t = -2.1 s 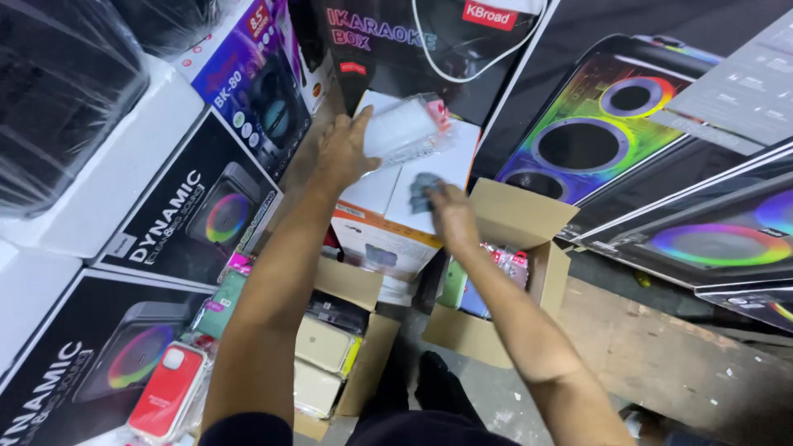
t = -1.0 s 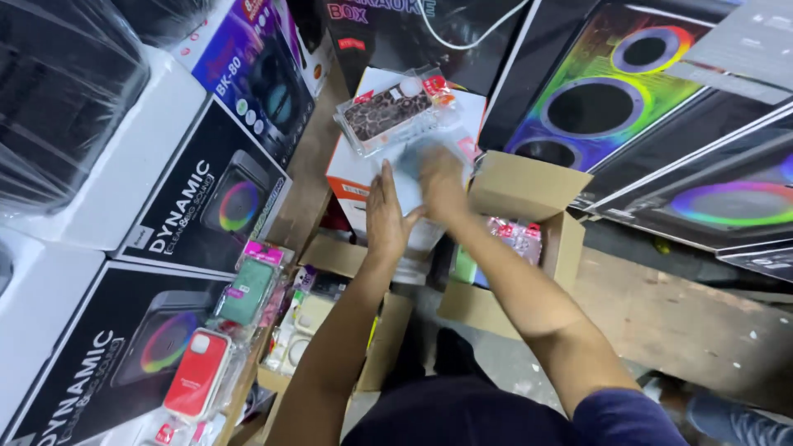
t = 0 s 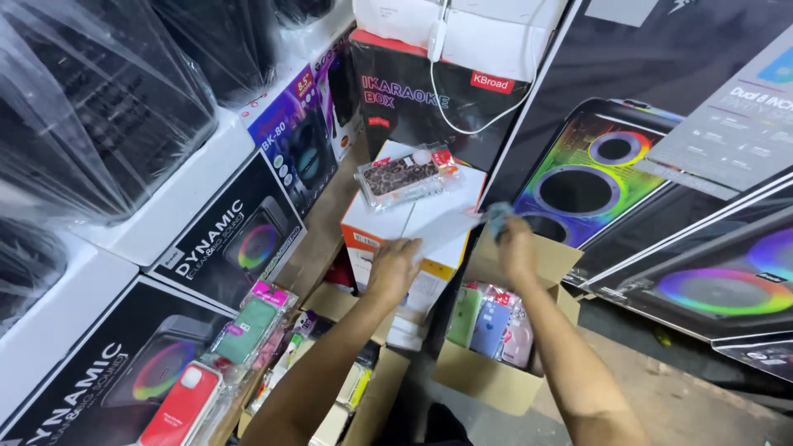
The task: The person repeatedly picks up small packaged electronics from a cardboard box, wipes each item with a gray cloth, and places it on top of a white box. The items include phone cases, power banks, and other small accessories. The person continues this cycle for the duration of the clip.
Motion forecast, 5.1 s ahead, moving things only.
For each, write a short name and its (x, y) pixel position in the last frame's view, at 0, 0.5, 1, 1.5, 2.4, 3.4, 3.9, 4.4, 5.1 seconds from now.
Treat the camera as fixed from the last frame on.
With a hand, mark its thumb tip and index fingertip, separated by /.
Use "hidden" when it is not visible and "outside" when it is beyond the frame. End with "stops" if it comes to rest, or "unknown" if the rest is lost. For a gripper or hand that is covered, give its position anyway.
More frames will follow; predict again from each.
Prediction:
gray cloth: (498, 219) (405, 243) (437, 238) (430, 205) (430, 206) (430, 206) (411, 212) (519, 195) (413, 212)
packaged clear case with white card and orange tab: (440, 228) (431, 243) (413, 240) (376, 254) (550, 313) (513, 284) stops
packaged leopard-print phone case: (404, 176) (404, 176) (404, 176) (404, 176) (404, 176) (404, 176) (400, 162) (441, 190) (443, 216)
left hand: (420, 261)/(423, 240) (397, 252)/(387, 246) (399, 244)/(382, 240) (341, 284)/(338, 280) (497, 338)/(497, 318) (433, 243)/(437, 240) (388, 191)/(378, 159) (422, 224)/(408, 177) (416, 262)/(397, 215)
right hand: (507, 235)/(501, 223) (410, 256)/(407, 232) (446, 248)/(442, 230) (440, 201)/(437, 182) (557, 319)/(559, 319) (516, 265)/(511, 247) (410, 221)/(419, 211) (518, 203)/(535, 189) (406, 241)/(403, 218)

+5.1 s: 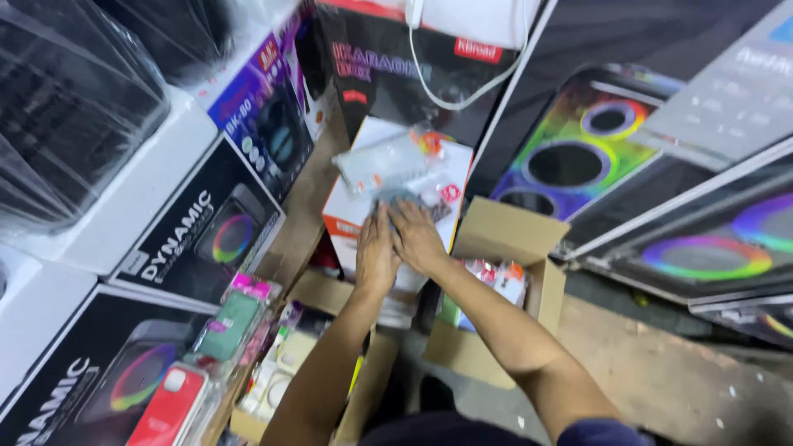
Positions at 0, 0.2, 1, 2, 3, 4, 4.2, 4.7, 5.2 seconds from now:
gray cloth: (399, 201) (425, 187) (430, 210) (435, 206) (437, 201) (437, 201) (437, 201) (437, 201) (423, 195)
packaged leopard-print phone case: (430, 207) (407, 219) (403, 219) (393, 230) (505, 295) (488, 276) (488, 282) (485, 256) (476, 286)
packaged clear case with orange labels: (387, 161) (387, 161) (387, 161) (387, 161) (387, 161) (387, 161) (387, 161) (387, 161) (399, 145)
left hand: (403, 255)/(382, 208) (410, 249)/(398, 211) (393, 224)/(377, 224) (378, 249)/(366, 243) (491, 312)/(485, 305) (476, 302)/(469, 278) (476, 309)/(485, 290) (491, 285)/(500, 274) (382, 177)/(369, 131)
right hand: (392, 234)/(388, 209) (424, 201)/(425, 180) (455, 220)/(450, 198) (448, 212)/(439, 203) (518, 298)/(520, 296) (505, 295)/(508, 272) (507, 305)/(506, 278) (518, 277)/(520, 254) (411, 214)/(420, 187)

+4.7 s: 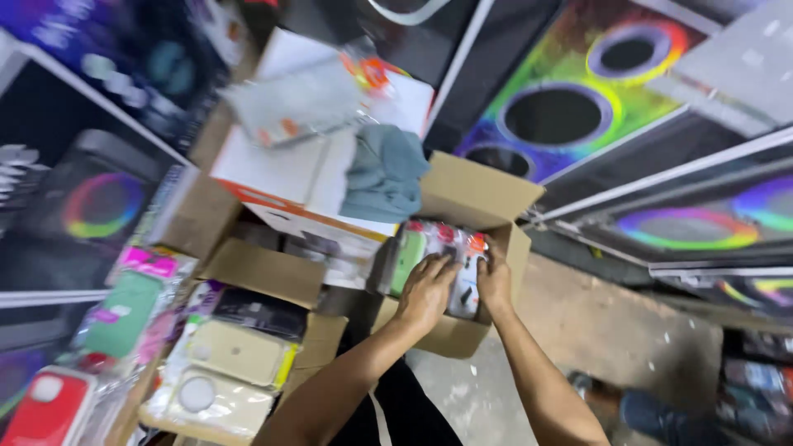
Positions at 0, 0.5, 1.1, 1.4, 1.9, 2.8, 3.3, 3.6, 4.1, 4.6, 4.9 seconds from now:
gray cloth: (384, 173) (364, 167) (435, 153) (370, 163) (358, 153) (433, 153) (335, 181) (344, 193) (383, 162) (385, 176) (385, 176)
packaged leopard-print phone case: (441, 251) (423, 317) (423, 317) (423, 317) (423, 317) (423, 317) (423, 317) (423, 317) (423, 317) (423, 317) hidden
packaged clear case with orange labels: (304, 99) (330, 95) (381, 168) (349, 182) (349, 192) (349, 187) (346, 222) (338, 229) (312, 238) (416, 222) (473, 262)
left hand: (449, 276)/(461, 263) (310, 139)/(289, 72) (369, 210)/(333, 136) (361, 224)/(316, 158) (361, 223)/(329, 162) (302, 161)/(323, 190) (321, 225)/(317, 197) (320, 221)/(316, 193) (290, 244)/(286, 210) (422, 286)/(432, 252) (450, 287)/(438, 257)
right hand: (482, 260)/(486, 233) (348, 193)/(361, 156) (443, 163)/(446, 145) (355, 190)/(362, 163) (364, 168)/(361, 144) (445, 165)/(445, 148) (344, 197)/(330, 176) (346, 213)/(338, 186) (395, 169)/(389, 157) (432, 233)/(432, 204) (489, 267)/(482, 259)

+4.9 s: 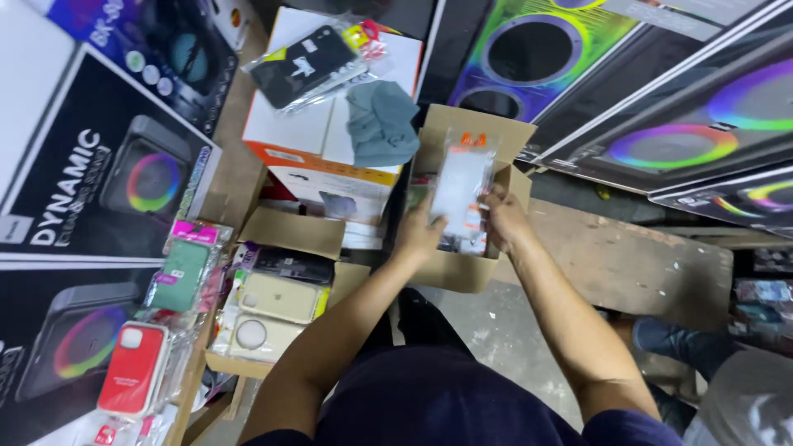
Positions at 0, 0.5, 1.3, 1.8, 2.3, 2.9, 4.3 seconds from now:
gray cloth: (382, 123) (382, 123) (345, 108) (391, 83) (366, 102) (413, 120) (364, 123)
packaged clear case with orange labels: (461, 188) (449, 199) (430, 213) stops
packaged black phone case: (305, 66) (305, 66) (304, 53) (352, 112) (347, 138) (352, 128) (334, 147)
left hand: (445, 219)/(432, 194) (435, 236)/(420, 210) (292, 97)/(266, 35) (350, 159)/(311, 92) (357, 172)/(317, 113) (354, 170)/(338, 133) (311, 154)/(299, 146)
right hand: (477, 194)/(471, 188) (466, 218)/(481, 205) (338, 136)/(336, 107) (386, 103)/(397, 76) (359, 123)/(361, 106) (427, 138)/(420, 126) (377, 128)/(369, 119)

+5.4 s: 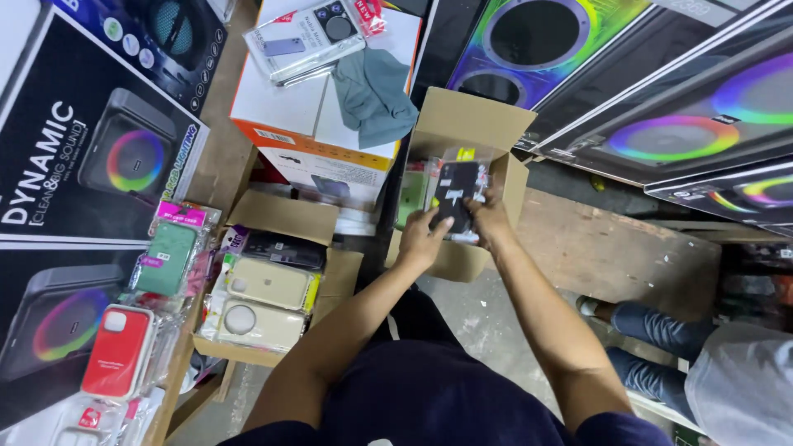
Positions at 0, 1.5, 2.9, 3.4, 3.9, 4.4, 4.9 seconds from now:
gray cloth: (374, 95) (391, 91) (398, 88) (426, 65) (332, 80) (373, 79) (363, 74)
packaged black phone case: (457, 196) (407, 198) stops
packaged phone case with printed card and red tab: (310, 37) (333, 24) (356, 100) (355, 100) (337, 129) (341, 128) (385, 87)
left hand: (453, 221)/(438, 210) (315, 75)/outside (355, 149)/(331, 107) (326, 115)/(313, 93) (304, 117)/(308, 113) (283, 120)/(294, 111) (393, 145)/(382, 143)
right hand: (469, 200)/(472, 191) (407, 98)/(401, 91) (406, 103)/(405, 91) (435, 83)/(437, 59) (347, 93)/(336, 66) (387, 79)/(389, 77) (402, 104)/(402, 89)

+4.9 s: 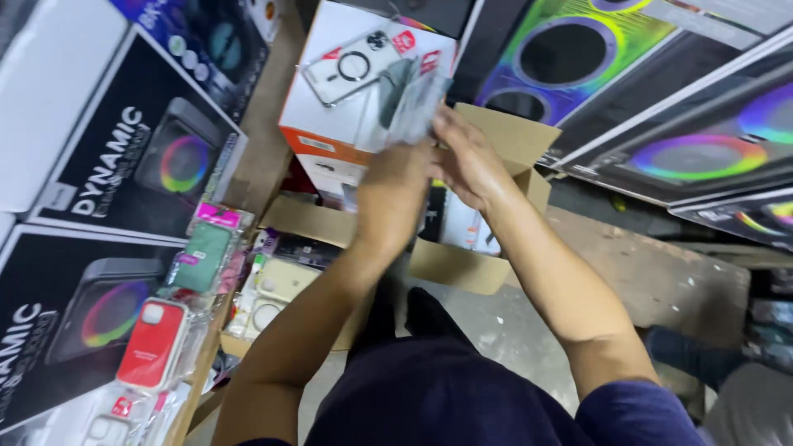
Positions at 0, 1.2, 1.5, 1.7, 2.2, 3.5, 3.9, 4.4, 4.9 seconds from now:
gray cloth: (393, 89) (393, 89) (396, 94) (395, 85) (355, 84) (453, 111) (335, 94) (366, 68) (373, 72)
packaged phone case with printed card and red tab: (419, 105) (457, 216) stops
packaged clear case with black magnetic ring: (353, 67) (353, 67) (348, 68) (354, 72) (364, 119) (386, 102) (355, 106) (352, 113) (303, 71)
left hand: (433, 157)/(423, 155) (410, 164)/(410, 155) (345, 111)/(309, 51) (350, 109)/(316, 48) (374, 150)/(331, 91) (368, 103)/(365, 113) (328, 119)/(314, 110) (324, 119)/(316, 113) (288, 102)/(271, 86)
right hand: (439, 121)/(436, 107) (492, 179)/(493, 158) (395, 107)/(408, 65) (402, 116)/(394, 102) (359, 113)/(358, 108) (476, 116)/(469, 105) (362, 111)/(352, 95) (381, 90)/(381, 74) (397, 65)/(405, 62)

